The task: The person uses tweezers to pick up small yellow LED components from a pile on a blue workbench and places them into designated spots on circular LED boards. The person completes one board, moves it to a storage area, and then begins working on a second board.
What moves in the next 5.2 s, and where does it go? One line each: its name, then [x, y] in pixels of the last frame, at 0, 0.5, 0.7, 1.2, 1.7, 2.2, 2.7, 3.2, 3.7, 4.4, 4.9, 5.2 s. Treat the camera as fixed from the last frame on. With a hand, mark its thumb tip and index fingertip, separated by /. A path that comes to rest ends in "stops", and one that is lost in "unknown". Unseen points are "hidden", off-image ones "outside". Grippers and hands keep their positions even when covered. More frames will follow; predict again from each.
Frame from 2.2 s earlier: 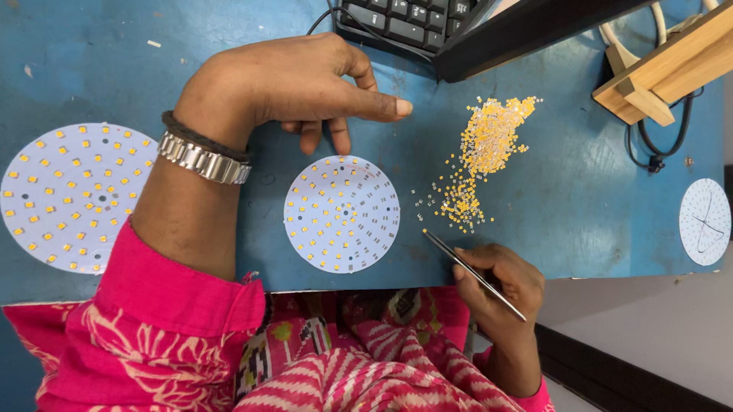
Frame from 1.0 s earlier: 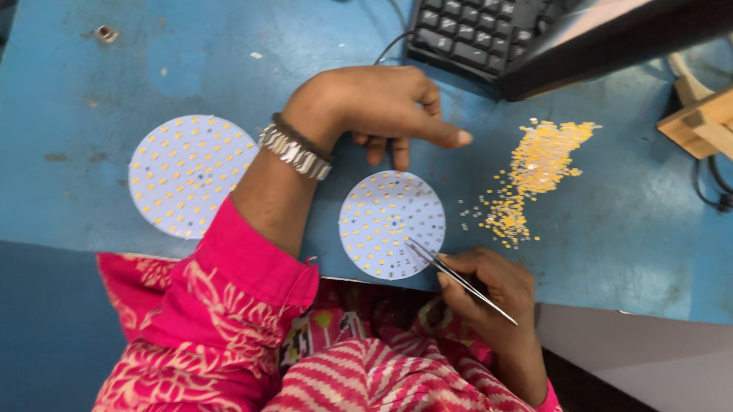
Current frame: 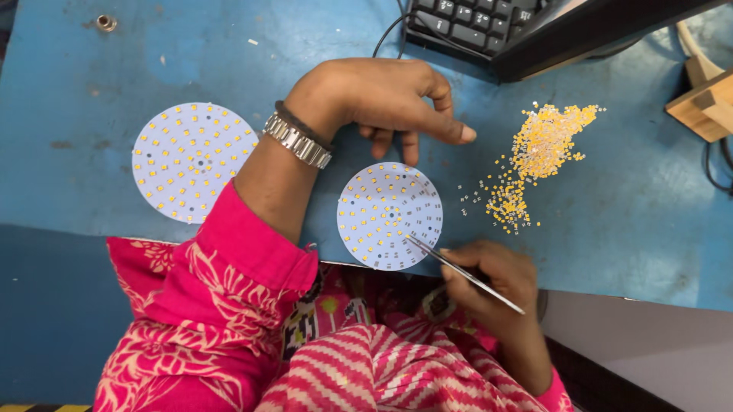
metal tweezers: [467, 276] [452, 298] [448, 297] [521, 271] [518, 281] [500, 290] [473, 290] [470, 294] [531, 283] [529, 285] [527, 283] [492, 308]
partly filled round LED board: [389, 216] [392, 216] [390, 215] [373, 217] [370, 222] [381, 221] [386, 223] [385, 223] [370, 226] [368, 228] [373, 227] [380, 225]
left hand: [467, 141]/[434, 133] [471, 141]/[432, 131] [465, 139]/[430, 129] [420, 136]/[393, 132] [408, 135]/[386, 133] [422, 127]/[399, 123] [447, 141]/[421, 138] [443, 141]/[419, 140] [428, 147]/[406, 143] [427, 147]/[406, 143] [431, 149]/[408, 144] [435, 145]/[413, 141]
right hand: [446, 267]/[454, 258] [434, 281]/[442, 275] [430, 281]/[440, 273] [508, 253]/[515, 249] [505, 261]/[513, 255] [483, 271]/[491, 268] [452, 276]/[463, 271] [449, 283]/[458, 274] [513, 266]/[524, 264] [510, 269]/[520, 264] [511, 271]/[521, 262] [471, 292]/[483, 288]

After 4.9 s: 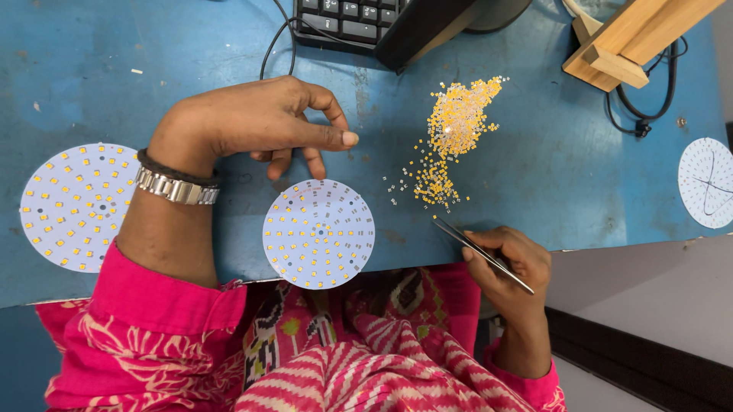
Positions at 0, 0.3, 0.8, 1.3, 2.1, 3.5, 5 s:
metal tweezers: [483, 255] [453, 286] [419, 303] [484, 251] [447, 276] [504, 239] [463, 255]
right hand: [466, 247]/[474, 237] [431, 276]/[441, 270] [395, 292]/[407, 285] [473, 239]/[481, 236] [425, 266]/[433, 259] [490, 228]/[494, 220] [442, 239]/[450, 235]

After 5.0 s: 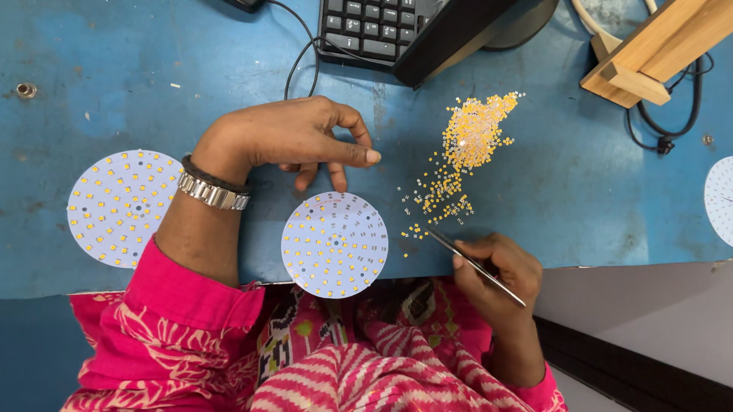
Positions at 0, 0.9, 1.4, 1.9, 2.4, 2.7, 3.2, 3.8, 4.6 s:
metal tweezers: [476, 268] [470, 267] [462, 270] [457, 271] [462, 273] [452, 285] [446, 283] [477, 282] [478, 279]
right hand: [455, 251]/[464, 247] [449, 255]/[456, 246] [441, 261]/[450, 248] [438, 264]/[446, 251] [439, 267]/[448, 256] [430, 280]/[436, 270] [426, 281]/[432, 270] [453, 273]/[462, 264] [455, 271]/[465, 261]

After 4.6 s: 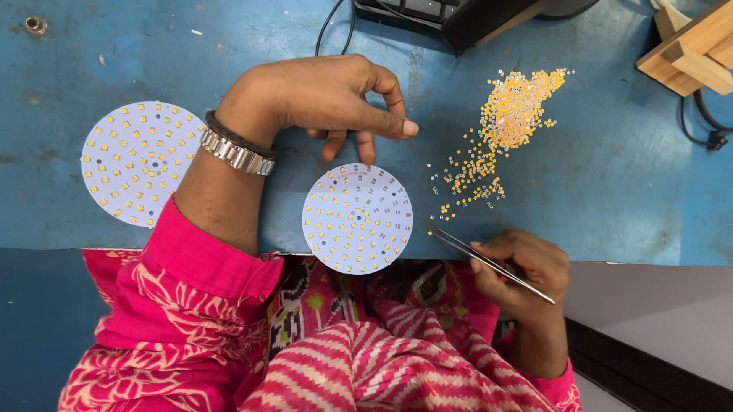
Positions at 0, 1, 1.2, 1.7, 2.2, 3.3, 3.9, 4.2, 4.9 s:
metal tweezers: [494, 265] [450, 261] [449, 263] [503, 256] [498, 257] [465, 270] [510, 254] [511, 255] [469, 281]
partly filled round LED board: [357, 219] [364, 216] [364, 217] [355, 218] [353, 219] [362, 229] [352, 233] [351, 233] [357, 230]
left hand: [410, 136]/[391, 131] [417, 135]/[396, 130] [416, 134]/[396, 130] [409, 139]/[388, 133] [409, 140]/[388, 134] [434, 161]/[414, 150] [424, 165]/[403, 153] stops
right hand: [471, 255]/[482, 246] [428, 255]/[437, 244] [429, 257]/[438, 247] [482, 247]/[493, 237] [476, 245]/[488, 238] [443, 268]/[449, 254] [489, 243]/[500, 235] [489, 247]/[497, 235] [447, 273]/[455, 264]

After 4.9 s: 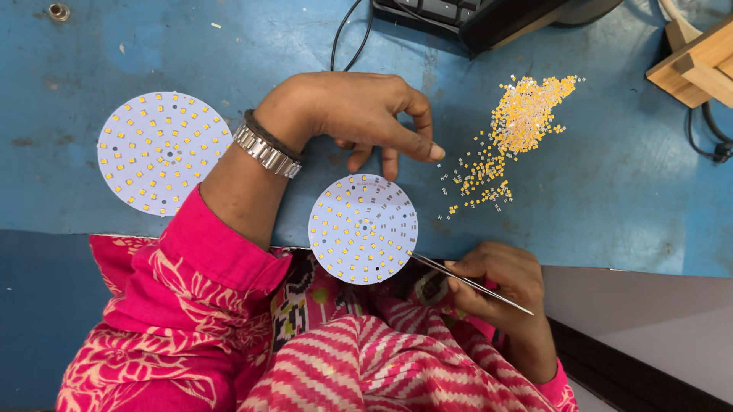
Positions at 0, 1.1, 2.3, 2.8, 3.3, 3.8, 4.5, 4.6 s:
metal tweezers: [472, 284] [495, 257] [481, 266] [508, 257] [502, 259] [503, 257] [479, 250] [479, 250]
right hand: [450, 275]/[458, 267] [479, 241]/[488, 236] [458, 265]/[462, 251] [485, 251]/[493, 241] [476, 256]/[485, 244] [478, 254]/[487, 242] [455, 254]/[459, 241] [456, 254]/[460, 240]

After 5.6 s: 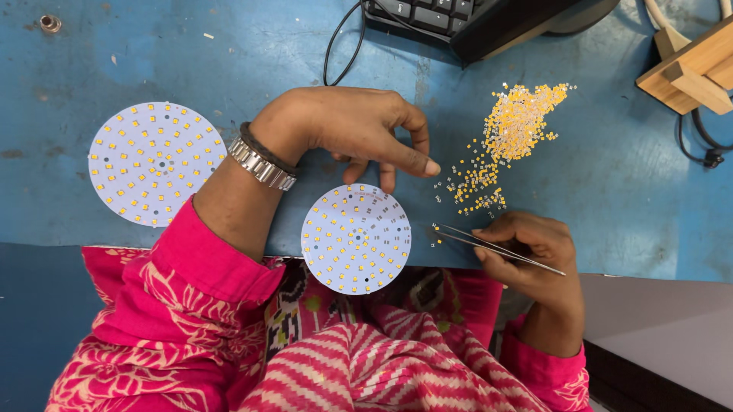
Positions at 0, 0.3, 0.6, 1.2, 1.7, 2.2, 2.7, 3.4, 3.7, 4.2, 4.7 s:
metal tweezers: [502, 251] [503, 251] [478, 268] [459, 274] [505, 269] [503, 267] [501, 264] [454, 264] [463, 249] [462, 212] [479, 187]
left hand: [432, 180]/[413, 170] [430, 180]/[413, 170] [443, 192]/[424, 180] [445, 193]/[424, 181] [437, 195]/[418, 183] unknown
right hand: [478, 249]/[486, 237] [481, 248]/[487, 237] [453, 267]/[459, 256] [438, 275]/[444, 260] [481, 267]/[492, 255] [479, 264]/[491, 252] [474, 258]/[481, 249] [432, 265]/[437, 253] [441, 245]/[446, 236] [446, 207]/[445, 194] [477, 177]/[470, 159]

